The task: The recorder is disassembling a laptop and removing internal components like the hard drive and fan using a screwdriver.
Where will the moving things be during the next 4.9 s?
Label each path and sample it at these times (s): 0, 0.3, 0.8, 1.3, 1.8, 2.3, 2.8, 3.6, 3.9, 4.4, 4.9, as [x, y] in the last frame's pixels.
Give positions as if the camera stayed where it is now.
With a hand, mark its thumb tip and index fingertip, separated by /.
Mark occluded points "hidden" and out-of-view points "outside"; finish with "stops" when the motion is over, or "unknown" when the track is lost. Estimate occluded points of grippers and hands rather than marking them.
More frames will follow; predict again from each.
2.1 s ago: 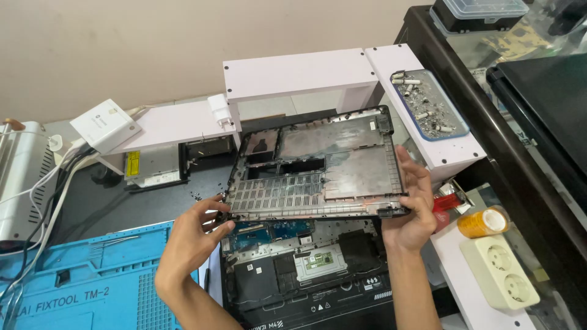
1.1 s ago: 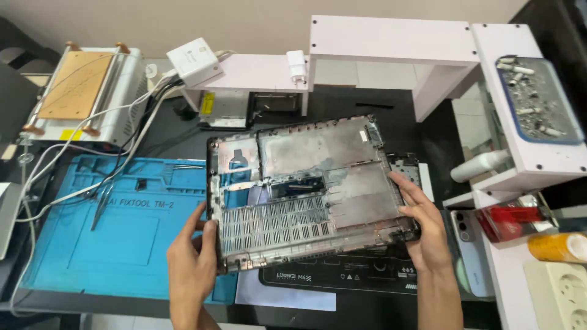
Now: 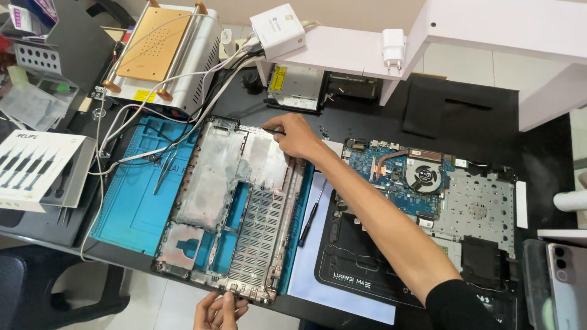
left hand: [227, 295]/[217, 295] [232, 292]/[224, 292] [232, 288]/[225, 288] [223, 285]/[218, 290] [377, 244]/[375, 235] [409, 226]/[409, 209] [407, 224]/[408, 208] [403, 223]/[406, 214] [405, 223]/[408, 216] [404, 223]/[406, 216] [419, 234]/[420, 223]
right hand: [278, 135]/[265, 124] [282, 134]/[267, 125] [288, 131]/[271, 123] [355, 129]/[347, 115] [467, 218]/[469, 201] [457, 226]/[461, 209] [457, 226]/[459, 211] [453, 225]/[452, 215] [456, 228]/[457, 217] [452, 231]/[454, 216] [452, 234]/[458, 231]

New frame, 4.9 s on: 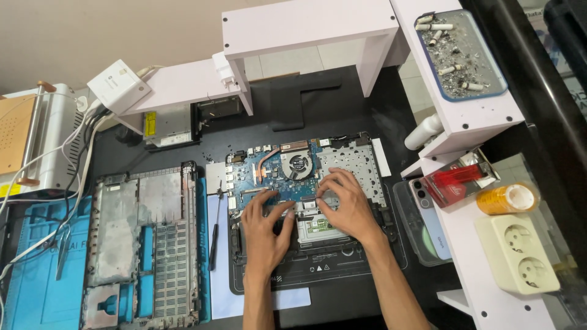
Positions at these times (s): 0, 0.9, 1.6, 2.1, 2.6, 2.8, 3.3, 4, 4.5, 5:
left hand: [290, 214]/[289, 204] [298, 219]/[299, 201] [299, 220]/[301, 201] [300, 220]/[301, 201] [299, 219]/[301, 201] [299, 219]/[300, 202] [298, 219]/[299, 203] [299, 220]/[301, 207] [299, 220]/[299, 208] [299, 220]/[300, 212]
right hand: [320, 202]/[323, 198] [319, 203]/[322, 198] [320, 204]/[322, 200] [322, 203]/[323, 198] [321, 203]/[322, 200] [320, 204]/[323, 200] [320, 204]/[322, 200] [321, 207]/[322, 198] [320, 206]/[320, 196] [334, 195]/[320, 194]

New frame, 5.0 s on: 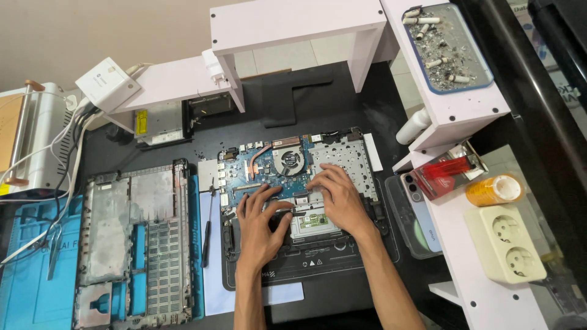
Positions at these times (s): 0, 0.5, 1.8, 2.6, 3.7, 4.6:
black screwdriver: [208, 233] [208, 233] [208, 233] [184, 234] [275, 172] [280, 168]
left hand: [290, 216]/[291, 208] [290, 215]/[291, 209] [258, 206]/[258, 199] [187, 239]/[182, 239] [284, 173]/[274, 173] [293, 173]/[276, 172]
right hand: [325, 191]/[311, 190] [323, 190]/[312, 188] [317, 185]/[311, 185] [303, 200]/[301, 189] [320, 202]/[318, 196] [319, 206]/[319, 200]

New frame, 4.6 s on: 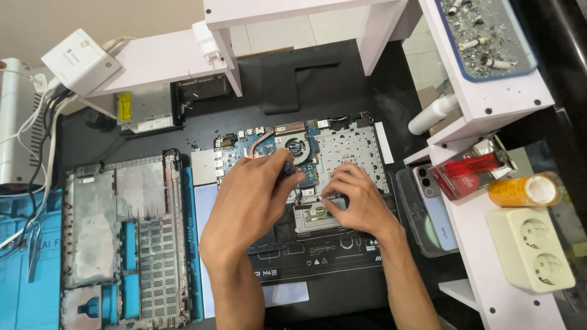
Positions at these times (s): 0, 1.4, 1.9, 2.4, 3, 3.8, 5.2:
black screwdriver: [290, 171] [319, 211] hidden hidden hidden hidden [216, 221]
left hand: [303, 174]/[282, 173] [312, 198]/[300, 198] [294, 205]/[287, 201] [299, 190]/[279, 189] [287, 196]/[284, 177] [280, 199]/[254, 216] [240, 216]/[230, 213]
right hand: [326, 204]/[327, 198] [314, 210]/[313, 201] [304, 210]/[305, 203] stops

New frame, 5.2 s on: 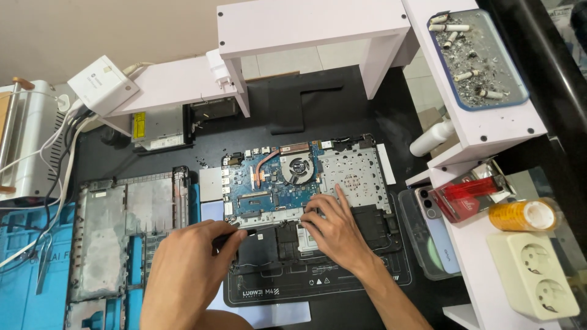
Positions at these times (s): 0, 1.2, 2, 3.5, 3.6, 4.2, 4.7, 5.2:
black screwdriver: [223, 238] [206, 225] [162, 233] [259, 196] [255, 194] [233, 194] [212, 198] [196, 199]
left hand: [246, 233]/[235, 230] [217, 227]/[209, 224] [158, 233]/[151, 232] [274, 193]/[262, 190] [269, 191]/[257, 190] [248, 191]/[241, 189] [225, 192]/[220, 190] [207, 191]/[199, 190]
right hand: [306, 226]/[304, 221] [310, 224]/[310, 219] [236, 147]/[235, 143] [325, 225]/[319, 203] [326, 229]/[322, 207] [321, 255]/[327, 214] [326, 272]/[319, 212] [328, 268]/[318, 209]

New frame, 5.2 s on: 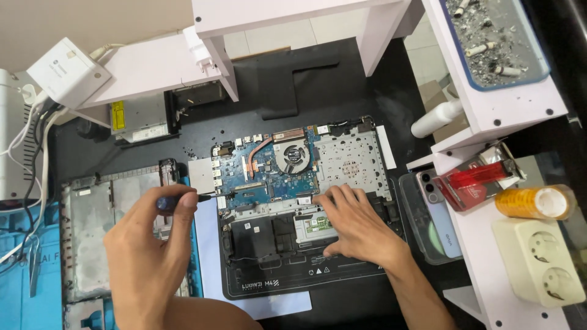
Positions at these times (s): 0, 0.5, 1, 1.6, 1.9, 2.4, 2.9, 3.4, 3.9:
black screwdriver: [179, 201] [172, 202] [152, 212] [143, 218] [137, 222] [135, 219] [151, 210] [152, 205] [152, 206]
metal drive caddy with green circuit board: [317, 226] [318, 224] [321, 220] [341, 148] [301, 91] [274, 72] [264, 73] stops
left hand: [190, 192]/[181, 191] [185, 195]/[176, 191] [162, 205]/[157, 201] [148, 213]/[141, 207] [143, 216]/[137, 211] [140, 213]/[138, 209] [159, 204]/[154, 200] stops
right hand: [328, 258]/[315, 198] [324, 249]/[313, 189] [323, 214]/[328, 206] [355, 132]/[349, 133] [313, 80]/[310, 74] [299, 69]/[302, 55] [278, 90]/[284, 55] [285, 92]/[283, 56] [282, 89]/[279, 49]

